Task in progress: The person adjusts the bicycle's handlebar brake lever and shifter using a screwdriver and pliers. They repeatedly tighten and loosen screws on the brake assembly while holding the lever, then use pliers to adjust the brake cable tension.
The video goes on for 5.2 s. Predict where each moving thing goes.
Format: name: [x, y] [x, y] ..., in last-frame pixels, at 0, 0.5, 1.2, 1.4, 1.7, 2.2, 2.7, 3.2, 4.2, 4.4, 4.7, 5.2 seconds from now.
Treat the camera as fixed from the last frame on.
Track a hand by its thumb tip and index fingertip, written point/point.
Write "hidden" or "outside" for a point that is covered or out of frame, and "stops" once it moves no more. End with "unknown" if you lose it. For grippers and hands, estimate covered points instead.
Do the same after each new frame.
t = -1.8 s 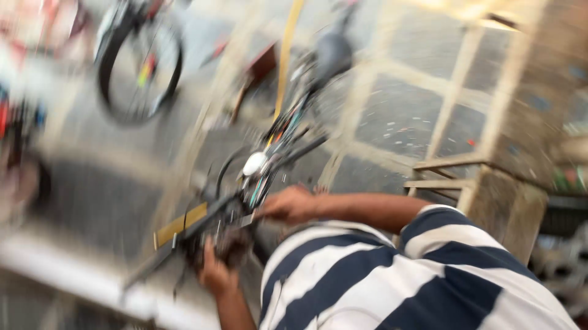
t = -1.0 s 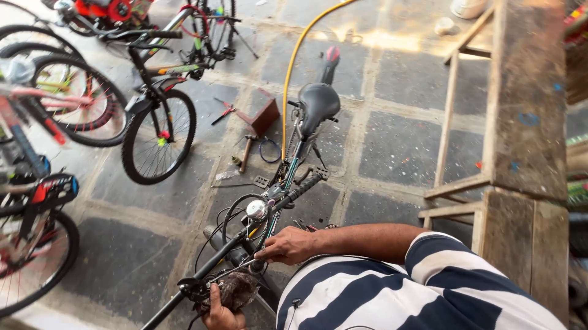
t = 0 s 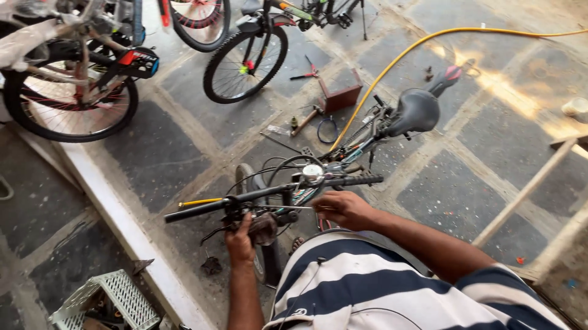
wooden-handled screwdriver: [312, 208] [307, 222] [313, 213] [313, 215] [310, 213] [309, 211] [317, 215] [316, 224] [312, 224] [314, 221] stops
dirty brown rag: [263, 228] [272, 234] [278, 226] [277, 228] [277, 228] [279, 226] [281, 230] [278, 230] [280, 229] [280, 227] stops
left hand: [249, 217]/[245, 212] [258, 219]/[251, 212] [269, 212]/[265, 206] [269, 213]/[266, 208] [269, 213]/[266, 209] [271, 213]/[268, 207] [273, 216]/[270, 211] [263, 216]/[266, 210] [264, 217]/[268, 214] [264, 214]/[270, 211] [268, 212]/[274, 207] [267, 211]/[272, 210]
right hand: [320, 218]/[313, 207] [318, 227]/[311, 216] [326, 220]/[321, 212] [324, 221]/[320, 213] [321, 219]/[316, 211] [320, 215]/[316, 211] [328, 220]/[322, 213] [326, 230]/[319, 221] [323, 231]/[316, 223] [328, 230]/[321, 220] [331, 228]/[326, 221] [328, 228]/[320, 218]

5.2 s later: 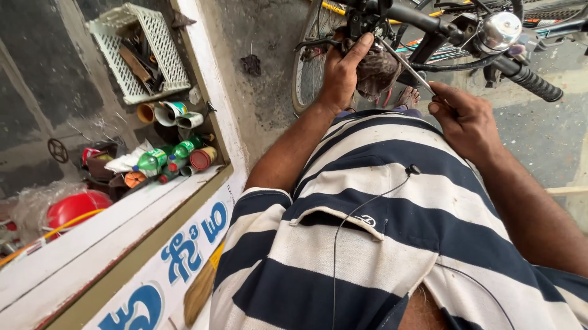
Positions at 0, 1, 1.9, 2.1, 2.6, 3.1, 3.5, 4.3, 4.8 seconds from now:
wooden-handled screwdriver: [425, 84] [443, 82] [454, 56] [449, 52] [450, 34] [448, 33] [454, 34] [444, 41] [457, 38]
left hand: [365, 42]/[372, 42] [368, 46]/[369, 38] [385, 48]/[375, 43] [385, 47]/[373, 40] [389, 46]/[370, 41] stops
right hand: [434, 105]/[432, 85] [451, 101]/[451, 83] [471, 70]/[463, 58] [472, 61]/[461, 53] [477, 38]/[461, 32] [481, 47]/[457, 36] [521, 56]/[470, 33] [475, 47]/[449, 47] [520, 67]/[465, 39]

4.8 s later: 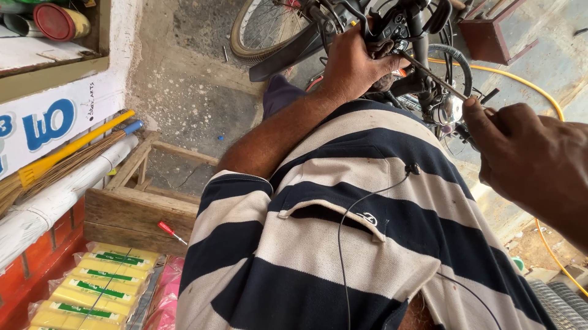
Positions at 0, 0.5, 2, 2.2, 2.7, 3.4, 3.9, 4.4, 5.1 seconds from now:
wooden-handled screwdriver: [463, 97] [458, 105] [458, 96] [474, 96] [488, 85] [483, 75] [484, 75] [441, 77] [397, 92]
dirty brown rag: [382, 84] [379, 87] [380, 87] [379, 89] [383, 81] [386, 86] [379, 83] [359, 89] [362, 92]
left hand: [405, 62]/[385, 49] [403, 66]/[385, 49] [404, 65]/[384, 43] [401, 71]/[383, 51] [395, 68]/[364, 32] [398, 72]/[406, 50] [392, 66]/[398, 55] [367, 71]/[371, 62] [369, 72]/[374, 66]
right hand: [481, 148]/[469, 103] [473, 137]/[460, 110] [472, 127]/[463, 102] [482, 114]/[482, 98] [500, 95]/[497, 83] [488, 82]/[487, 72] [482, 81]/[491, 72] [480, 91]/[501, 55] [388, 101]/[399, 84]

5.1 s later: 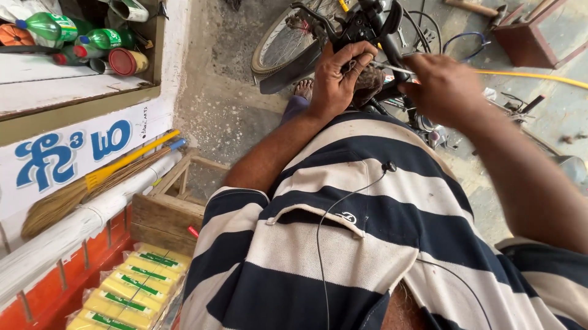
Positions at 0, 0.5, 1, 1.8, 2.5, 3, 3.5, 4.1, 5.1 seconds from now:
wooden-handled screwdriver: [409, 72] [397, 65] [435, 79] [464, 106] [410, 109] [388, 62] [399, 49] [459, 195] [549, 243]
red-handled pliers: hidden hidden hidden [406, 62] [406, 62] [406, 62] [411, 52] [485, 205] outside
dirty brown rag: [367, 81] [356, 82] [335, 78] [469, 42] [379, 103] [361, 77] [375, 72] [433, 184] [483, 202]
left hand: [371, 59]/[375, 51] [355, 63]/[336, 41] [335, 59]/[318, 45] [482, 26]/outside [401, 106]/[398, 99] [379, 72]/[379, 63] [399, 59]/[389, 50] [449, 196]/[450, 191] [521, 221]/[518, 213]
right hand: [400, 84]/[410, 64] [404, 72]/[403, 63] [444, 79]/[447, 72] [442, 135]/[454, 108] [444, 158]/[453, 161] [367, 183]/[377, 186] [373, 174]/[378, 177] [460, 187]/[465, 182] [570, 264]/[584, 259]

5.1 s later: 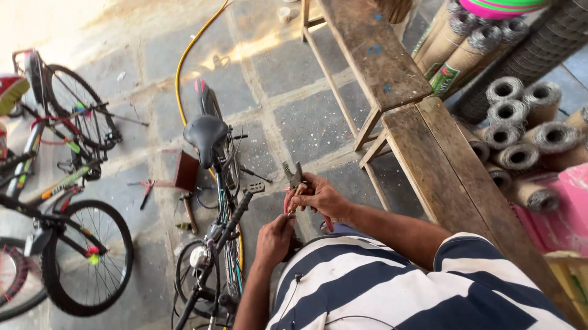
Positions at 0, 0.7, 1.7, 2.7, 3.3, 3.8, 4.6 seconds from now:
wooden-handled screwdriver: [294, 202] [228, 201] [201, 243] [202, 251] [201, 253] [201, 259] [196, 261]
red-handled pliers: [299, 189] [232, 190] [193, 231] [189, 238] [188, 240] [185, 254] [181, 249]
dirty brown rag: [292, 248] [238, 329] [237, 307] [239, 305] [239, 305] [239, 303] [246, 311]
left hand: [291, 221]/[290, 218] outside [230, 296]/[203, 323] [227, 291]/[221, 300] [228, 293]/[219, 297] [228, 294]/[221, 299] [238, 300]/[225, 329]
right hand: [294, 198]/[290, 186] [234, 173]/[235, 187] [193, 224]/[177, 221] [189, 232]/[174, 226] [191, 237]/[172, 225] [191, 256]/[173, 248] [193, 249]/[180, 242]

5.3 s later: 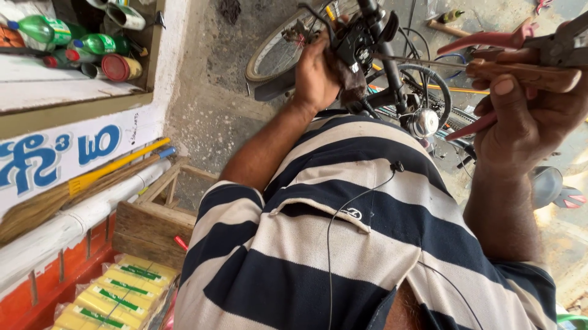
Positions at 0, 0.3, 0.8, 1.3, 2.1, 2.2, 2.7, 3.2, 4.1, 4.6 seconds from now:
wooden-handled screwdriver: [476, 68] [474, 65] [467, 65] [462, 61] [454, 65] [457, 59] [461, 56] [467, 55] [442, 59] [454, 86]
red-handled pliers: [524, 60] [521, 55] [518, 57] [512, 52] [532, 69] [540, 80] [575, 77] [571, 94] outside [541, 112]
left hand: [322, 46]/[347, 23] [364, 64]/[330, 11] [367, 65]/[347, 47] [378, 65]/[377, 52] [373, 60]/[377, 50] [373, 58]/[377, 50] [372, 58]/[378, 46] [377, 54]/[381, 44] [366, 61]/[370, 50] [378, 65]/[381, 57]
right hand: [505, 73]/[525, 55] [504, 74]/[549, 43] [494, 74]/[539, 43] [488, 72]/[533, 41] [536, 80]/[536, 58] [583, 71]/[562, 57] outside [585, 100]/outside outside [478, 114]/[525, 89]

